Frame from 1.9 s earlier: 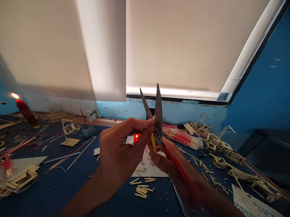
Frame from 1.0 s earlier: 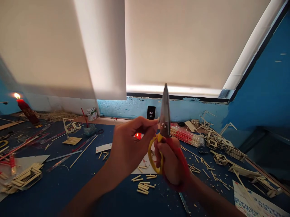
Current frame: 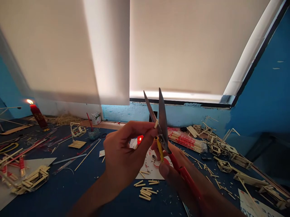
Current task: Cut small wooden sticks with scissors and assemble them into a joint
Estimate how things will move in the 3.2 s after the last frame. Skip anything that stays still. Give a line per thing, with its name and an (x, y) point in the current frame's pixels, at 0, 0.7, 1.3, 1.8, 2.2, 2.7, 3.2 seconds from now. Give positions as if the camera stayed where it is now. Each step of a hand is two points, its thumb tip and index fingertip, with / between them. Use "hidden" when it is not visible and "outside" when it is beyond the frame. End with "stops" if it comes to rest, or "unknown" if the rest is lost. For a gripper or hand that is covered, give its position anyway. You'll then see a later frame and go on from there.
red and yellow handled scissors: (164, 142) (162, 141) (164, 135) (160, 139) (180, 130) (196, 159) (198, 160)
short wooden stick: (156, 124) (155, 124) (155, 120) (154, 122) (150, 122) hidden hidden
left hand: (154, 131)/(155, 128) (155, 130)/(153, 136) (154, 124)/(153, 123) (154, 128)/(152, 130) (152, 127)/(153, 121) (133, 186)/(134, 192) (143, 182)/(144, 187)
right hand: (156, 173)/(148, 139) (154, 157)/(152, 155) (159, 148)/(161, 155) (153, 158)/(155, 159) (171, 131)/(180, 147) (191, 164)/(203, 178) (193, 166)/(207, 181)

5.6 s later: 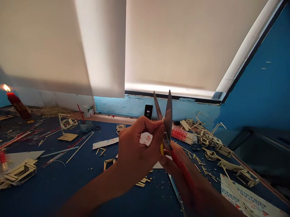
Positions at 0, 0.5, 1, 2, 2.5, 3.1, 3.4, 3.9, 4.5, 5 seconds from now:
red and yellow handled scissors: (168, 142) (164, 137) (171, 130) (181, 131) (170, 140) (168, 141) (166, 142) (166, 142) (167, 140) (180, 123)
left hand: (163, 127)/(161, 131) (163, 124)/(160, 130) (166, 126)/(165, 130) (165, 125)/(165, 126) (161, 126)/(160, 130) (158, 127)/(158, 130) (156, 125)/(155, 129) (158, 125)/(156, 129) (158, 126)/(157, 131) (161, 123)/(166, 120)
right hand: (160, 151)/(159, 158) (156, 142)/(156, 152) (163, 132)/(165, 148) (173, 148)/(164, 138) (164, 160)/(150, 138) (160, 167)/(150, 135) (163, 160)/(149, 149) (165, 159)/(151, 155) (158, 154)/(152, 149) (172, 133)/(173, 144)

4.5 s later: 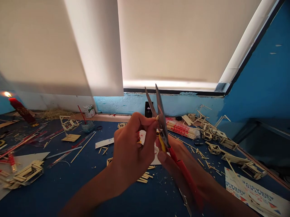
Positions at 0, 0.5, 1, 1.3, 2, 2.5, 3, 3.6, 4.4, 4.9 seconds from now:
red and yellow handled scissors: (164, 137) (179, 118) (201, 115) (217, 109) (215, 117) (222, 125) (168, 132) (170, 132) (168, 130) (164, 133)
short wooden stick: (157, 118) (160, 118) (169, 129) (180, 132) (175, 133) (172, 133) (149, 113) (153, 117) (157, 115) (151, 120)
left hand: (154, 123)/(153, 129) (158, 120)/(163, 116) (169, 130)/(174, 134) (175, 136)/(183, 137) (180, 137)/(171, 137) (175, 145)/(168, 136) (151, 119)/(145, 118) (153, 128)/(150, 123) (148, 129)/(153, 128) (152, 119)/(151, 127)
right hand: (155, 152)/(150, 148) (170, 130)/(172, 141) (177, 134)/(171, 134) (183, 129)/(183, 126) (173, 134)/(180, 128) (177, 136)/(186, 133) (167, 153)/(161, 148) (157, 150)/(165, 144) (165, 147)/(158, 146) (153, 150)/(162, 150)

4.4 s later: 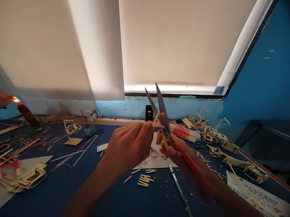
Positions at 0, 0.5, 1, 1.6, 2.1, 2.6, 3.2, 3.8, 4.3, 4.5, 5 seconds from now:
red and yellow handled scissors: (167, 133) (164, 136) (161, 136) (161, 137) (161, 136) (162, 137) (165, 136) (163, 142) (173, 127) (175, 144) (171, 160)
short wooden stick: (156, 118) (151, 124) (152, 123) (153, 120) (154, 120) (155, 121) (151, 120) (156, 123) (145, 115) (135, 136) (117, 171)
left hand: (148, 132)/(153, 130) (152, 123)/(151, 130) (154, 124)/(154, 130) (154, 122)/(151, 134) (156, 123)/(155, 137) (156, 124)/(152, 139) (150, 125)/(147, 139) (155, 129)/(154, 141) (147, 120)/(146, 131) (144, 142)/(141, 148) (117, 170)/(121, 169)
right hand: (165, 148)/(158, 148) (153, 152)/(162, 152) (160, 152)/(155, 154) (151, 151)/(159, 153) (158, 148)/(155, 153) (153, 144)/(160, 156) (158, 150)/(161, 155) (157, 155)/(156, 159) (165, 130)/(173, 142) (170, 148)/(180, 154) (171, 162)/(178, 166)

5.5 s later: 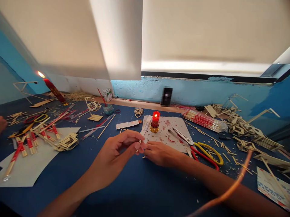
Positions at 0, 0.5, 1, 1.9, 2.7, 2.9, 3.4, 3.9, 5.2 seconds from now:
short wooden stick: (145, 157) hidden hidden hidden hidden hidden (272, 110) (240, 112) (154, 150)
short wooden stick: (140, 143) (221, 129) (228, 122) (232, 127) (225, 117) (229, 117) (221, 124) (214, 123) (158, 143)
glue stick with blackened tip: (174, 134) hidden hidden hidden hidden hidden hidden hidden (178, 128)
left hand: (141, 142)/(145, 141) (219, 123)/(224, 115) (232, 119)/(242, 109) (227, 112)/(226, 103) (231, 121)/(241, 116) (235, 123)/(249, 109) (228, 123)/(239, 113) (221, 124)/(230, 114) (164, 139)/(162, 138)
right hand: (145, 156)/(146, 157) (254, 124)/(276, 113) (237, 115)/(243, 113) (287, 112)/(284, 110) (252, 115)/(257, 113) (245, 116)/(252, 113) (232, 117)/(244, 115) (226, 114)/(230, 114) (172, 128)/(172, 126)

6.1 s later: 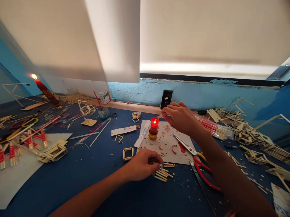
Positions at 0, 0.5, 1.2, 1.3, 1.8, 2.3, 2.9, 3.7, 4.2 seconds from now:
short wooden stick: (161, 167) (161, 168) (159, 154) (160, 154) (159, 152) (158, 139) (157, 110) (191, 106) (188, 108)
glue stick with blackened tip: (161, 116) (160, 117) (160, 118) (160, 117) (161, 117) (160, 118) (191, 86) (204, 107) (197, 108)
left hand: (160, 167)/(165, 168) (161, 167)/(165, 167) (161, 154)/(161, 152) (160, 153)/(160, 151) (159, 152)/(159, 150) (158, 146)/(154, 146) (162, 110)/(156, 110) (189, 106)/(183, 109) (187, 107)/(186, 110)
right hand: (164, 114)/(163, 116) (162, 116)/(162, 118) (161, 117)/(163, 117) (161, 117)/(162, 117) (164, 116)/(161, 117) (165, 115)/(160, 118) (197, 93)/(186, 93) (211, 116)/(207, 115) (202, 117)/(200, 113)

